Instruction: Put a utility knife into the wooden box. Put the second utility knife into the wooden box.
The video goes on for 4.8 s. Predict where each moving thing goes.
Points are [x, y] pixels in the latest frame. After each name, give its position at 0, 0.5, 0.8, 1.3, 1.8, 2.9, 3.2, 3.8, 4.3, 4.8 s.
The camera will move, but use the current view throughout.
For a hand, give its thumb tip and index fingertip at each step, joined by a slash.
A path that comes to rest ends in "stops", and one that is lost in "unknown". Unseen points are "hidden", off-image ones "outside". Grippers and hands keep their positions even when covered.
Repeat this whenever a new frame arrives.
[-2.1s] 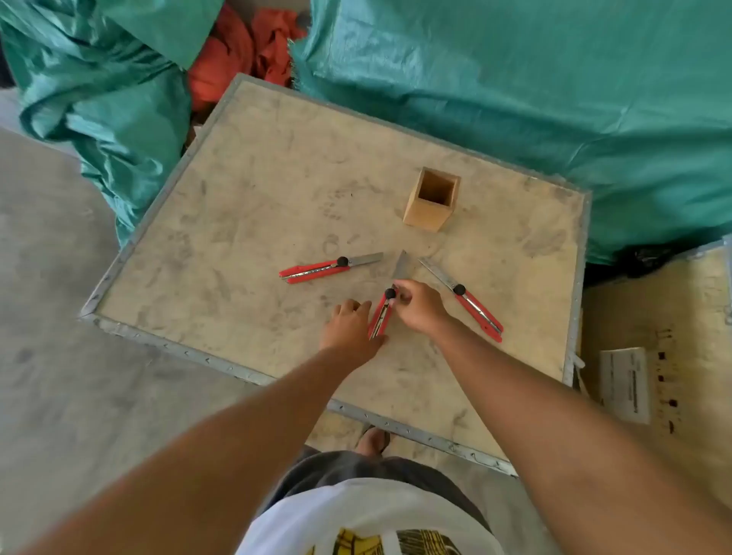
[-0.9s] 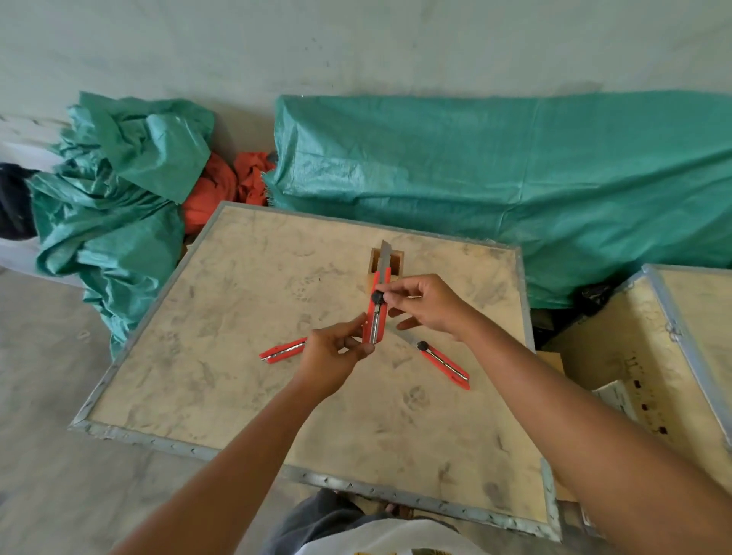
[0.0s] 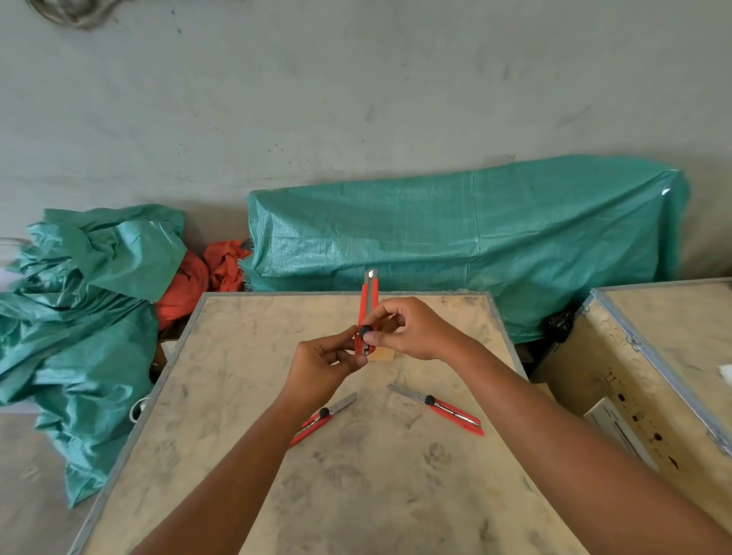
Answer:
red utility knife: [367, 311] [374, 290] [391, 278] [389, 301] [385, 324] stops
red utility knife: [317, 420] [317, 420] [317, 420] [317, 420] [317, 420] [311, 428] [312, 427] [346, 357] [382, 295] [403, 268]
left hand: [365, 361]/[361, 327] [366, 335]/[362, 305] [383, 319]/[379, 290] [382, 336]/[361, 303] [378, 344]/[362, 313] [291, 446]/[295, 426] [294, 448]/[300, 432] [325, 400]/[335, 371] [381, 328]/[377, 304] [400, 308]/[396, 281]
right hand: [365, 339]/[363, 328] [371, 296]/[374, 291] [394, 284]/[391, 272] [391, 305]/[386, 295] [392, 319]/[386, 310] [322, 416]/[328, 405] [323, 416]/[325, 409] [348, 335]/[348, 330] [390, 306]/[380, 299] [404, 289]/[403, 283]

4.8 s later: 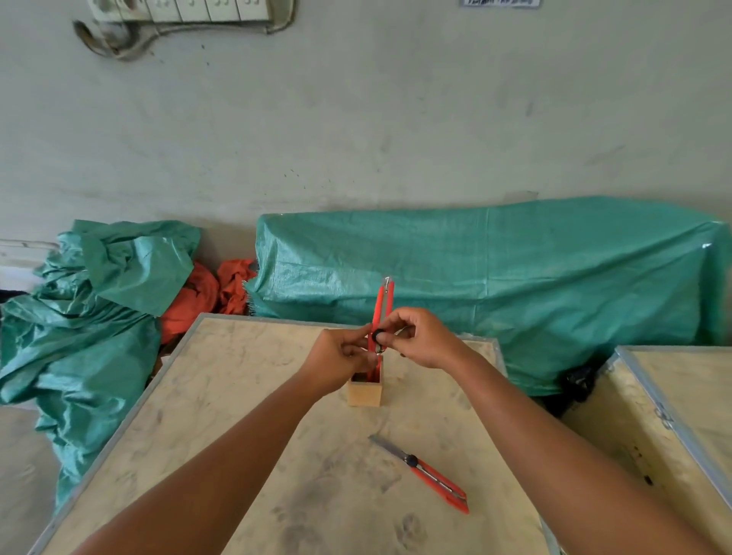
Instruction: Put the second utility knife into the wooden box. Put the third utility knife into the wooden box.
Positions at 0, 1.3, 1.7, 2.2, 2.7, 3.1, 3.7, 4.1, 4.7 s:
red utility knife: [382, 316] [371, 331] [372, 339] [359, 356] [362, 362] stops
red utility knife: [429, 476] [429, 476] [429, 476] [429, 476] [429, 476] [430, 478] [425, 491] [417, 468] [396, 420]
left hand: [373, 362]/[374, 329] [356, 371]/[360, 341] [359, 379]/[342, 352] [358, 384]/[354, 362] [363, 384]/[356, 364] [393, 438]/[395, 423] [392, 455]/[393, 444] [389, 428]/[394, 417] [381, 483]/[378, 443]
right hand: [380, 340]/[381, 333] [376, 334]/[372, 328] [376, 347]/[372, 339] [367, 364]/[359, 357] [398, 384]/[393, 374] [424, 461]/[414, 451] [418, 473]/[408, 463] [412, 451]/[404, 435] [404, 405]/[405, 392]

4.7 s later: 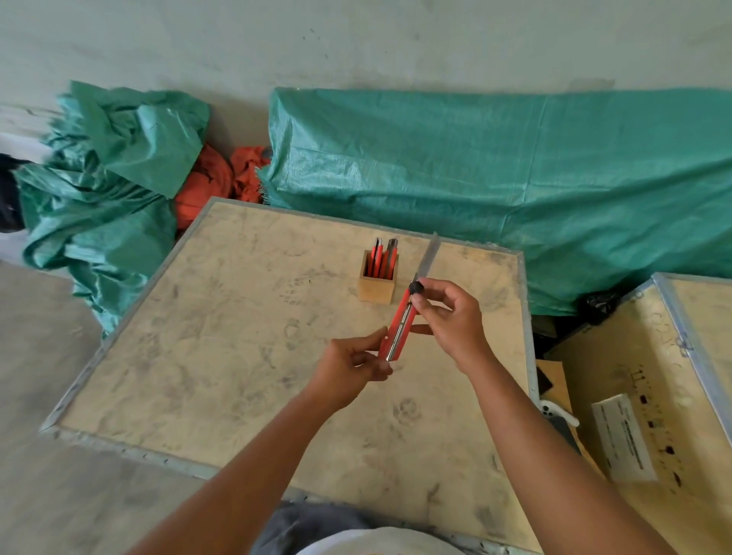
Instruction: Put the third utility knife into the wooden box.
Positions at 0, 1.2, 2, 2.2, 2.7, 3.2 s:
red utility knife: [405, 314] [390, 286] [403, 264] [406, 245] [393, 249] [391, 251]
left hand: [383, 367]/[384, 332] [380, 342]/[379, 302] [383, 312]/[385, 280] [386, 286]/[386, 258] [380, 280]/[376, 254] [381, 277]/[379, 252]
right hand: [416, 299]/[419, 287] [385, 316]/[385, 303] [406, 277]/[403, 262] [407, 256]/[407, 236] [396, 263]/[393, 246] [396, 266]/[395, 247]

